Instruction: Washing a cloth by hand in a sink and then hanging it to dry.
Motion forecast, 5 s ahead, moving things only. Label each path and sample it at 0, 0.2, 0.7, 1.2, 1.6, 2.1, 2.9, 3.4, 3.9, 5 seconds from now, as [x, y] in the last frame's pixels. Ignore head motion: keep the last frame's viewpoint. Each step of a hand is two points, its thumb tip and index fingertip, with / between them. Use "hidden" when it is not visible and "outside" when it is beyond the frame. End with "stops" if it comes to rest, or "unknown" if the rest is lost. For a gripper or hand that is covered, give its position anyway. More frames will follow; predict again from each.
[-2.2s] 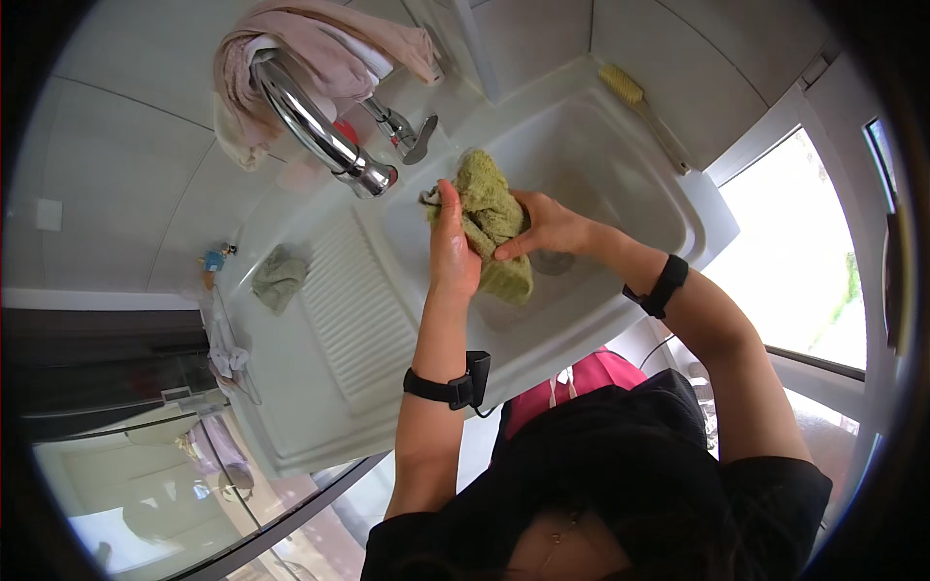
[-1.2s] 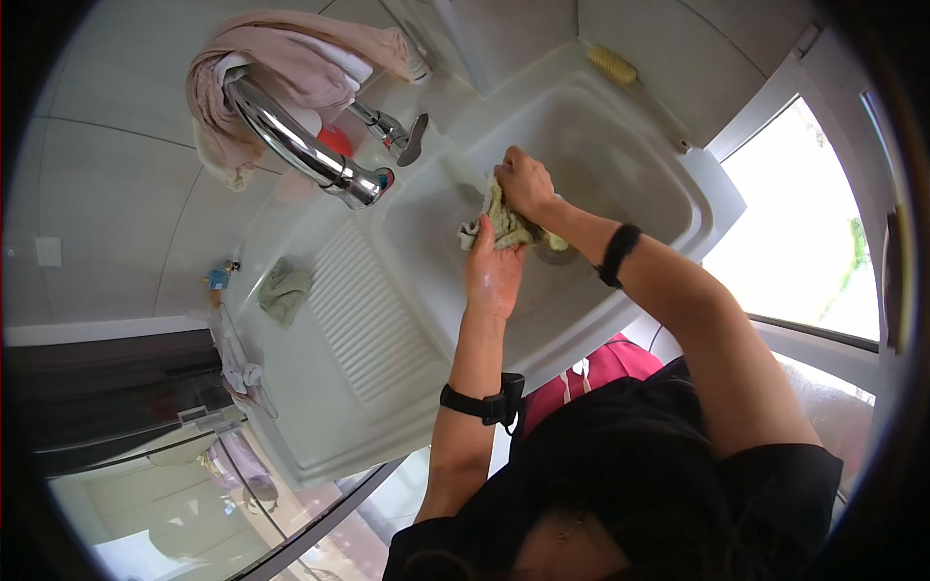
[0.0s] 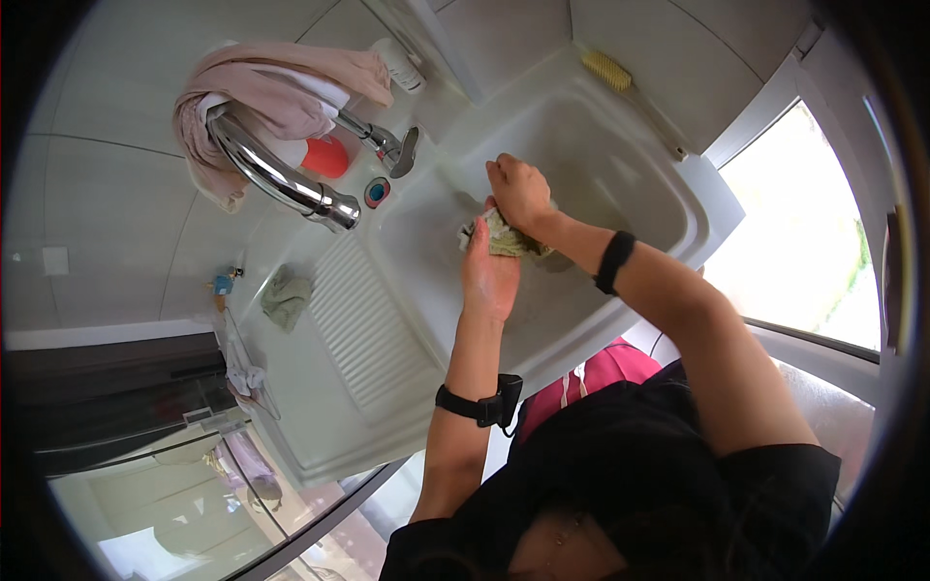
yellow-green cloth: [504, 235] [474, 213] [519, 194] [516, 252] [505, 248] [501, 225] [469, 212] [456, 278] [476, 206] [470, 211]
left hand: [472, 211]/[495, 193] [429, 206]/[465, 180] [512, 233]/[507, 221] [488, 216]/[506, 207] [482, 213]/[490, 207] [469, 223]/[474, 215] [468, 219]/[481, 200] [449, 215]/[470, 191] [466, 212]/[488, 195] [465, 219]/[485, 202]
right hand: [487, 164]/[498, 173] [476, 209]/[481, 186] [534, 124]/[538, 103] [503, 183]/[508, 189] [491, 183]/[494, 182] [528, 222]/[519, 187] [467, 222]/[471, 196] [466, 273]/[454, 245] [468, 220]/[469, 195] [474, 227]/[471, 203]

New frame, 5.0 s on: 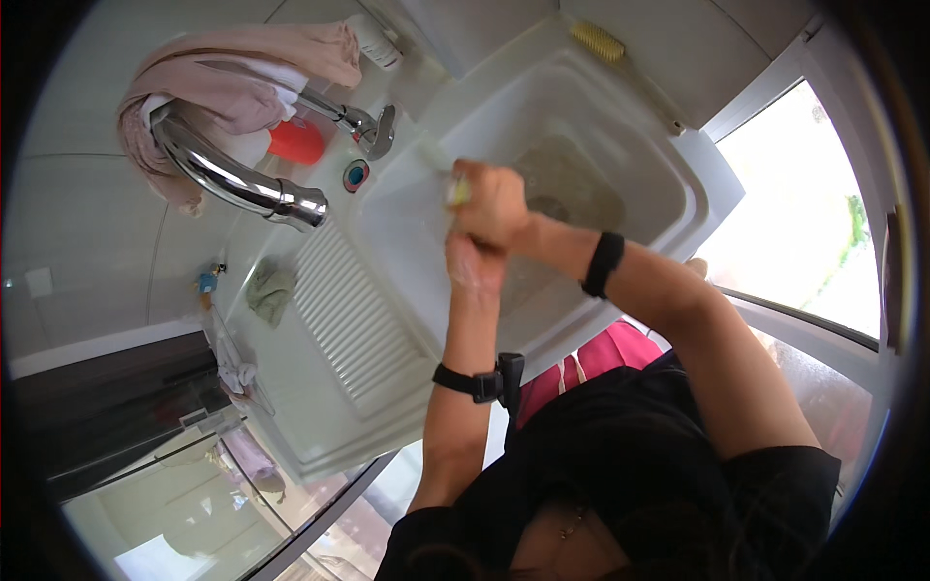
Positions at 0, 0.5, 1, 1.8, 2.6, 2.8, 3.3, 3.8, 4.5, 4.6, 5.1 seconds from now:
yellow-green cloth: [459, 192] [485, 196] [472, 206] [460, 211] [466, 179] [461, 212] [523, 210] [461, 219] [488, 243] [459, 239] [524, 216]
left hand: [455, 200]/[475, 181] [464, 197]/[481, 175] [447, 193]/[463, 187] [385, 190]/[395, 170] [469, 182]/[487, 166] [461, 180]/[475, 162] [461, 210]/[459, 239] [447, 232]/[460, 214] [482, 218]/[496, 224] [478, 221]/[480, 215] [492, 211]/[491, 219]
right hand: [464, 209]/[460, 183] [472, 186]/[475, 159] [458, 189]/[469, 196] [538, 205]/[511, 154] [480, 159]/[490, 138] [479, 162]/[487, 139] [543, 161]/[567, 135] [447, 247]/[448, 238] [476, 227]/[483, 216] [453, 243]/[457, 227] [519, 174]/[523, 146]

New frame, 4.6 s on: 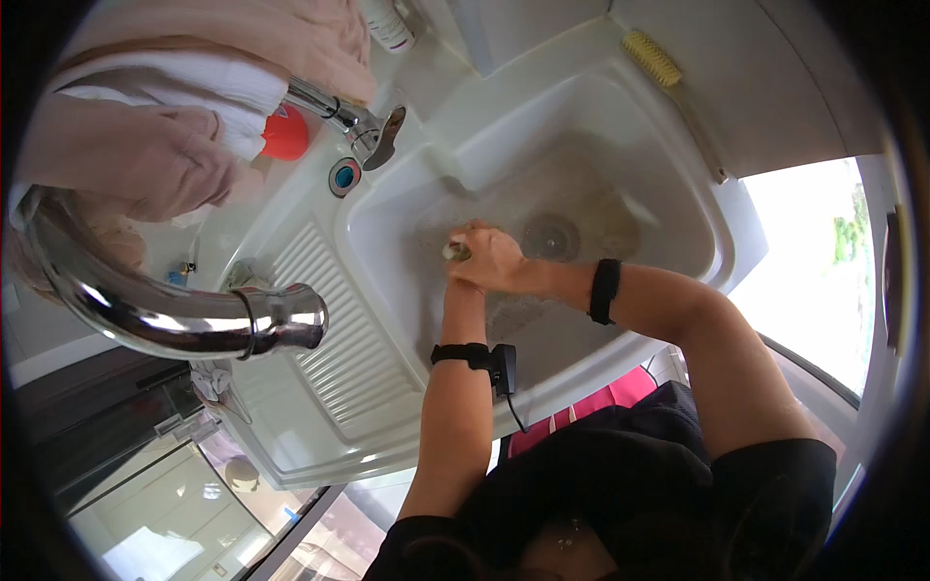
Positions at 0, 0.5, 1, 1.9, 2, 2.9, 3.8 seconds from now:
yellow-green cloth: [458, 251] [532, 231] [431, 255] [431, 262] [454, 242] [442, 267] [491, 241]
left hand: [480, 231]/[481, 223] [498, 224]/[494, 230] [474, 233]/[489, 231] [475, 226]/[476, 219] [477, 228]/[475, 218] [439, 233]/[474, 227] [472, 197]/[496, 206]
right hand: [453, 261]/[458, 241] [531, 185]/[539, 154] [445, 262]/[443, 240] [447, 269]/[449, 257] [444, 270]/[446, 257] [452, 275]/[446, 246] [496, 216]/[500, 211]

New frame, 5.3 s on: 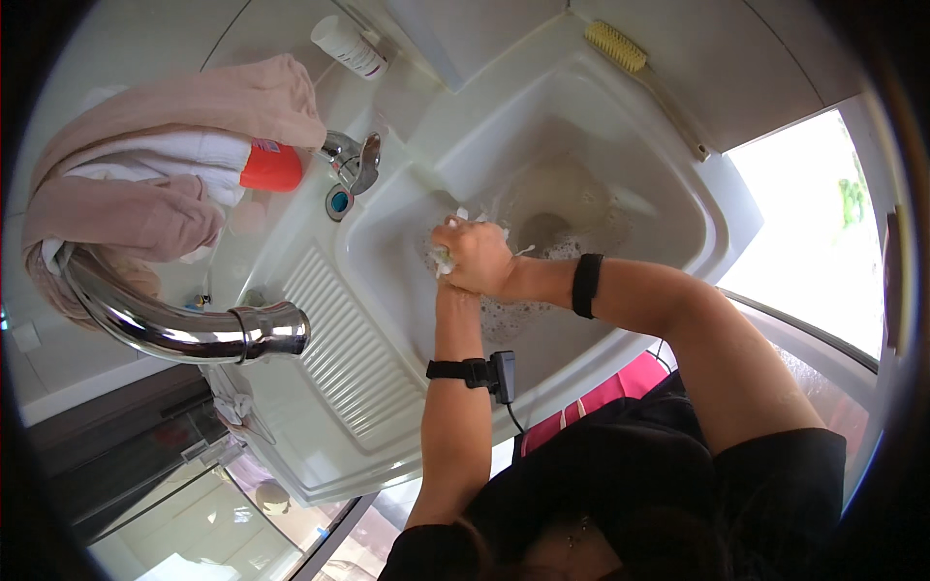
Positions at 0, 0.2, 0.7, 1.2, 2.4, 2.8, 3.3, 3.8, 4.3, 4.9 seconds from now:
yellow-green cloth: [443, 256] [498, 249] [465, 259] [506, 256] [510, 239] [520, 251] [463, 217] [509, 218] [441, 243] [523, 241]
left hand: [455, 216]/[472, 210] [471, 219]/[485, 219] [453, 240]/[480, 233] [486, 212]/[504, 217] [473, 244]/[471, 253] [491, 243]/[496, 254] [438, 218]/[455, 210] [458, 238]/[449, 245] [437, 218]/[465, 208] [473, 249]/[474, 264]
right hand: [444, 263]/[445, 242] [487, 216]/[486, 190] [464, 264]/[468, 245] [489, 220]/[494, 213] [533, 211]/[535, 181] [536, 225]/[526, 204] [443, 267]/[435, 236] [529, 182]/[534, 152] [441, 251]/[437, 236] [546, 193]/[564, 170]

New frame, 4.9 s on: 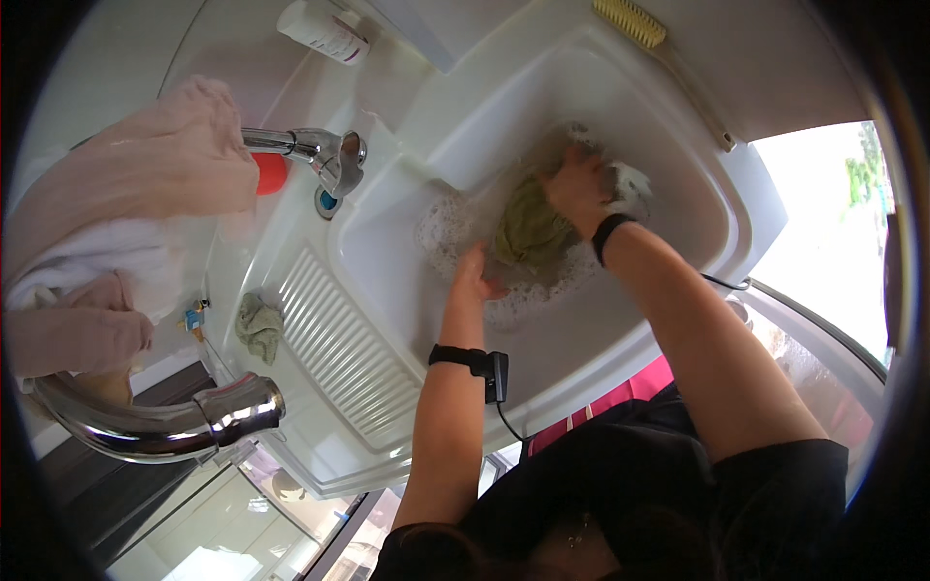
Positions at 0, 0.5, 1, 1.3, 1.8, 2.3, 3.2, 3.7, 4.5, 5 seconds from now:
yellow-green cloth: [533, 225] [451, 250] [549, 209] [479, 250] [487, 241] [498, 243] [527, 236] [454, 261] [518, 226] [480, 232]
left hand: [480, 236]/[482, 249] [448, 212]/[474, 208] [499, 235]/[489, 238] [480, 231]/[500, 232] [478, 216]/[483, 214] [490, 224]/[504, 231] [490, 236]/[489, 250] [454, 213]/[476, 202] [477, 240]/[491, 250] [444, 221]/[468, 202]
right hand: [557, 174]/[576, 149] [445, 269]/[448, 244] [554, 168]/[567, 142] [478, 246]/[474, 230] [471, 223]/[469, 198] [492, 239]/[496, 214] [540, 208]/[545, 185] [452, 264]/[454, 248] [522, 217]/[511, 185] [445, 282]/[444, 267]

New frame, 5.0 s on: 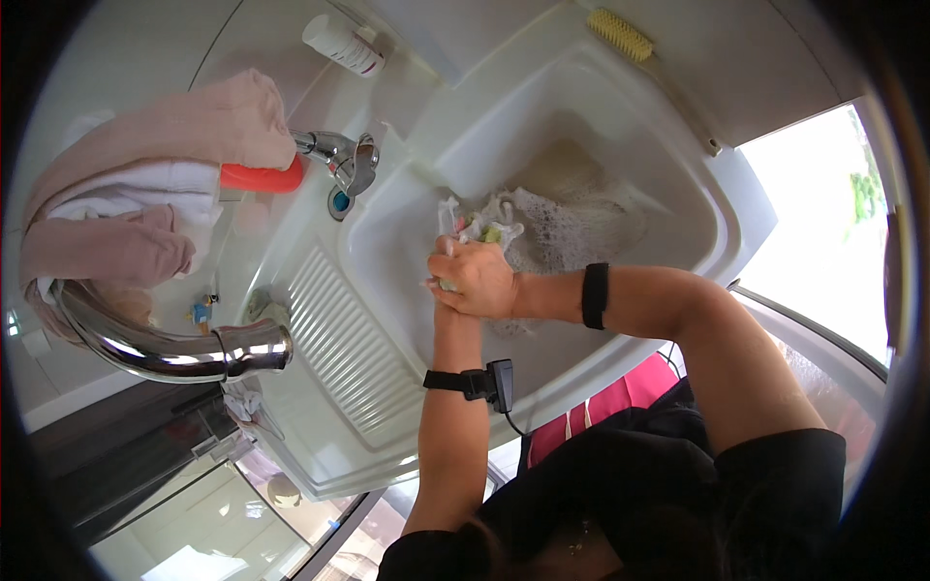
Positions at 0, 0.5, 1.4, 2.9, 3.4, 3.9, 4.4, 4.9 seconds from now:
yellow-green cloth: [477, 240] [504, 221] [491, 268] [486, 259] [459, 246] [464, 247] [449, 230] [500, 250]
left hand: [444, 230]/[467, 214] [461, 237]/[468, 252] [458, 230]/[484, 222] [469, 243]/[490, 250] [445, 218]/[465, 211] [421, 219]/[459, 194] [452, 200]/[472, 195] [482, 239]/[499, 247]
right hand: [443, 285]/[442, 270] [526, 181]/[534, 153] [467, 234]/[472, 219] [485, 256]/[481, 233] [467, 224]/[473, 214] [455, 230]/[456, 210] [450, 196]/[463, 199] [507, 234]/[511, 220]

